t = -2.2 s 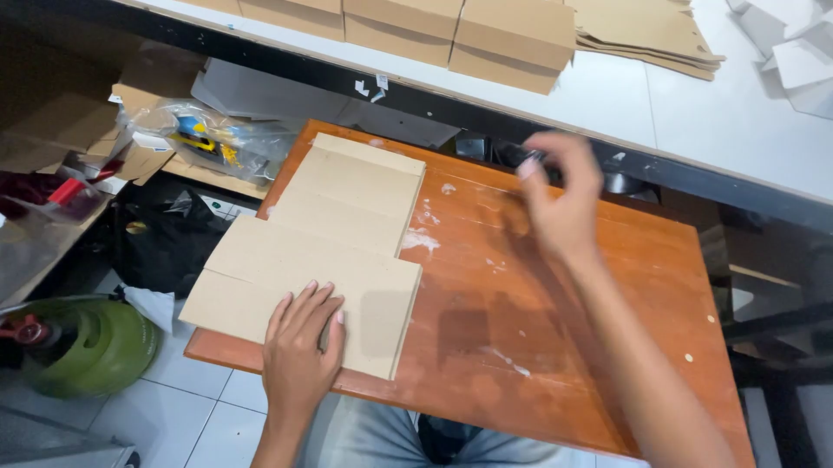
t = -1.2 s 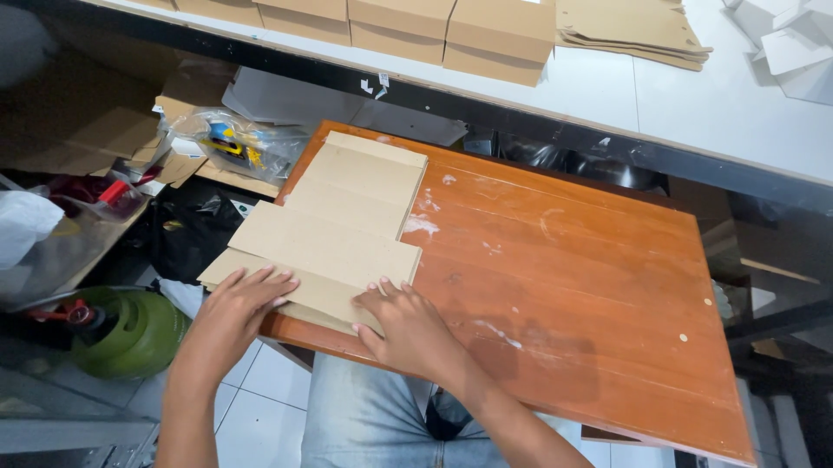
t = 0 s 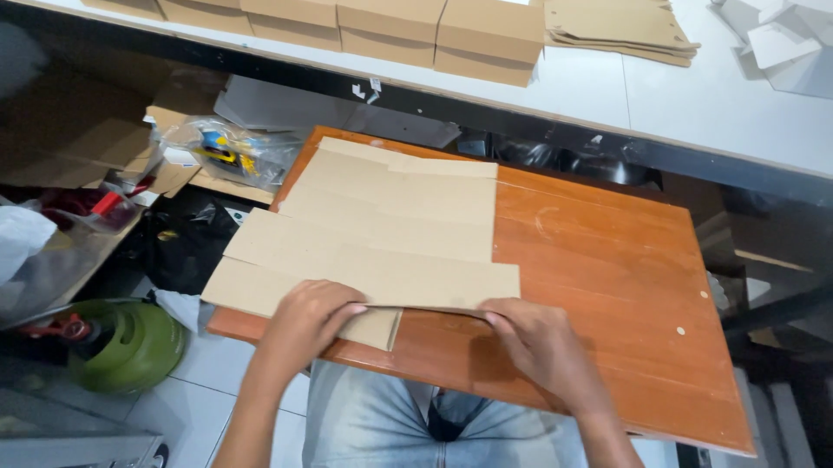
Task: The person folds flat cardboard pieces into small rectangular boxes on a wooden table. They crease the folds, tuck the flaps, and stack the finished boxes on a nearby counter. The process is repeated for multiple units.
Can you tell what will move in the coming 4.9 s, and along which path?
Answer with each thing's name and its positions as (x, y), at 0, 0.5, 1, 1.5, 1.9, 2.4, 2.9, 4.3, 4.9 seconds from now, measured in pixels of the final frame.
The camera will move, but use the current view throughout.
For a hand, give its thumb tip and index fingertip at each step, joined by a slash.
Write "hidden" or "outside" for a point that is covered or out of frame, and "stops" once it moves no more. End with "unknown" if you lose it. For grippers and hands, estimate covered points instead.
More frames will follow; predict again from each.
flat brown cardboard box blank: (427, 247) (524, 295) (533, 290) (529, 291) (529, 291) (529, 292) (529, 295) (525, 309) (528, 310)
left hand: (365, 307)/(366, 307) (491, 329)/(483, 305) (488, 321)/(501, 289) (487, 324)/(500, 290) (487, 323)/(500, 289) (486, 324)/(499, 289) (512, 397)/(502, 300) (467, 307)/(467, 286) (488, 314)/(493, 281)
right hand: (489, 315)/(477, 312) (624, 363)/(628, 334) (470, 380)/(492, 324) (517, 369)/(535, 319) (536, 362)/(584, 331) (535, 360)/(549, 317) (532, 376)/(550, 321) (563, 328)/(555, 313) (478, 340)/(495, 291)

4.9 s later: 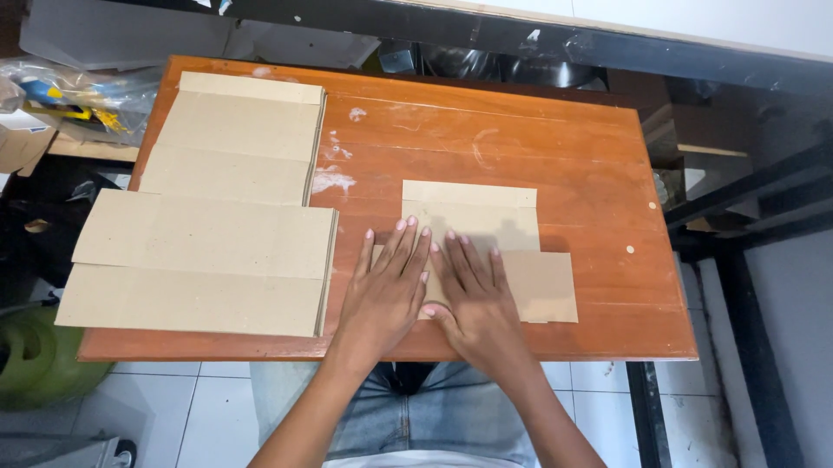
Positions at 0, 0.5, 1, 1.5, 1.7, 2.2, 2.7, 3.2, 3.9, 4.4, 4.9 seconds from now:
flat brown cardboard box blank: (470, 260) (472, 257) (467, 256) (467, 257) (467, 259) (466, 242) (456, 243) (451, 247) (462, 252) stops
left hand: (425, 276)/(427, 235) (486, 304)/(472, 251) (430, 278)/(420, 238) (449, 296)/(411, 231) (449, 299)/(417, 242) (388, 279)/(418, 288) (418, 304)/(425, 285) (452, 344)/(454, 299) (456, 348)/(465, 304) (463, 174)/(466, 135) (441, 158)/(438, 135)
right hand: (418, 307)/(431, 246) (523, 284)/(539, 241) (517, 287)/(534, 246) (436, 323)/(440, 265) (464, 314)/(465, 253) (527, 292)/(512, 288) (490, 322)/(495, 281) (510, 375)/(501, 335) (449, 147)/(455, 123) (463, 174)/(453, 144) (491, 158)/(489, 137)

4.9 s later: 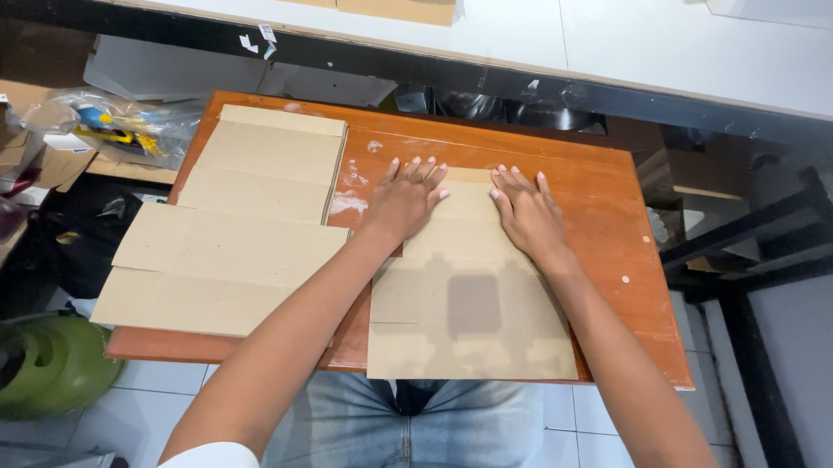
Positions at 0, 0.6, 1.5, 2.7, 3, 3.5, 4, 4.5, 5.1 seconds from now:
left hand: (447, 190)/(445, 169) (443, 200)/(445, 177) (432, 187)/(432, 167) (462, 259)/(463, 214) (458, 254)/(460, 204) (455, 256)/(457, 203) (435, 238)/(440, 205) (502, 314)/(492, 260) (428, 396)/(441, 353)
right hand: (493, 191)/(492, 173) (465, 179)/(460, 187) (485, 185)/(486, 171) (464, 272)/(461, 266) (446, 233)/(456, 195) (466, 241)/(475, 201) (489, 237)/(498, 203) (500, 250)/(509, 213) (533, 255)/(536, 271)

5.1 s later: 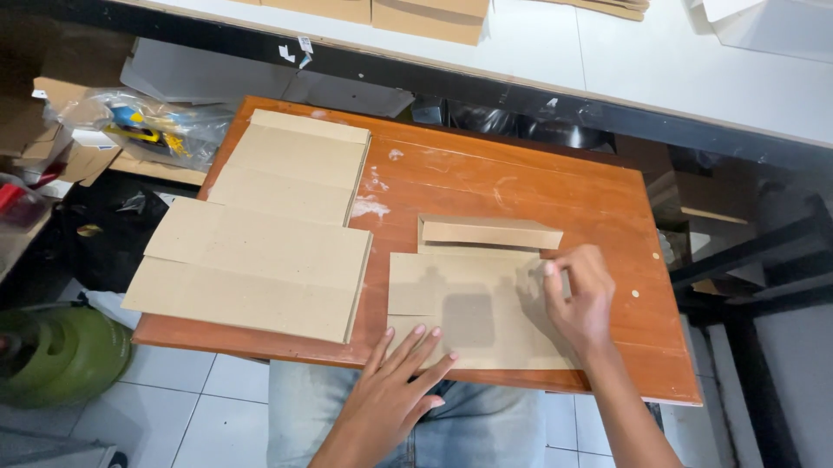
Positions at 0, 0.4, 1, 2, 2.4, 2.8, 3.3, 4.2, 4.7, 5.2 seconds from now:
flat brown cardboard box blank: (479, 294) (485, 279) (485, 279) (488, 280) (488, 273) (488, 268) (486, 273) (487, 271) (486, 267) (487, 259)
left hand: (442, 396)/(456, 355) (400, 382)/(449, 364) (431, 391)/(444, 368) (445, 391)/(460, 355) (443, 377)/(451, 322) (449, 377)/(444, 323) (442, 379)/(445, 329) (442, 383)/(447, 329) (446, 383)/(447, 330) (431, 313)/(414, 263)
right hand: (552, 263)/(552, 279) (495, 221)/(491, 190) (479, 206)/(485, 179) (484, 376)/(493, 318) (462, 374)/(466, 340) (442, 372)/(457, 320) (433, 376)/(452, 320) (446, 374)/(458, 324) (478, 410)/(469, 378) (471, 379)/(472, 329)

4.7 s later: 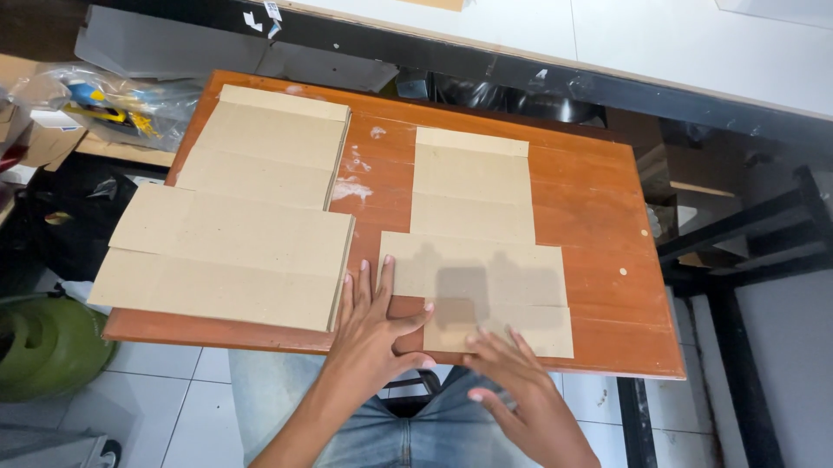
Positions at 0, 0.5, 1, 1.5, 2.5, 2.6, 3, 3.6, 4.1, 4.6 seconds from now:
left hand: (435, 364)/(435, 312) (417, 296)/(399, 245) (464, 327)/(447, 272) (463, 323)/(451, 292) (470, 339)/(447, 304) (468, 338)/(448, 292) (470, 338)/(452, 286) (465, 280)/(421, 221) (479, 278)/(450, 229) (480, 290)/(450, 240)
right hand: (467, 391)/(457, 359) (460, 360)/(460, 310) (481, 321)/(468, 292) (431, 274)/(431, 226) (428, 281)/(422, 235) (434, 297)/(424, 255) (435, 265)/(424, 222) (442, 222)/(440, 179) (459, 198)/(443, 178) (433, 228)/(424, 185)

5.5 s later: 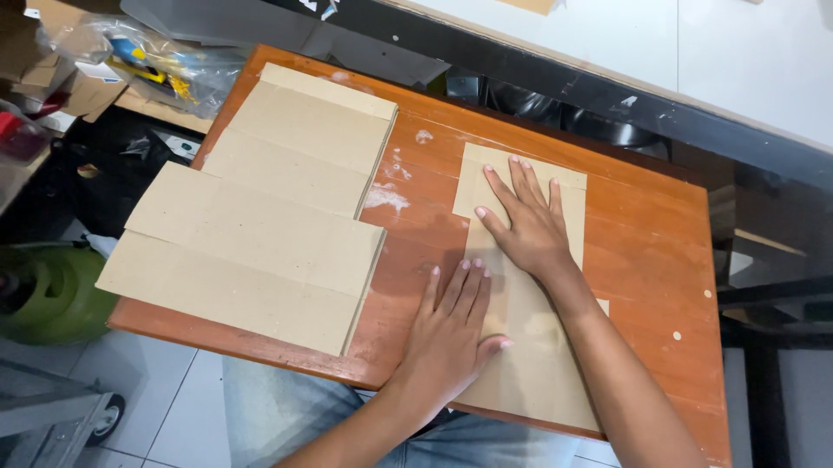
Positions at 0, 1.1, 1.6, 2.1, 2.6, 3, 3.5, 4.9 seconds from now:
left hand: (512, 339)/(487, 273) (516, 286)/(484, 228) (514, 286)/(486, 234) (515, 282)/(483, 234) (513, 285)/(484, 228) (462, 191)/(444, 155) (491, 193)/(489, 172) (475, 210)/(478, 165)
right hand: (480, 210)/(486, 169) (499, 198)/(483, 182) (443, 210)/(473, 173) (448, 219)/(472, 191) (463, 187)/(477, 153) (479, 197)/(490, 155) (489, 196)/(489, 152) (492, 181)/(500, 133)

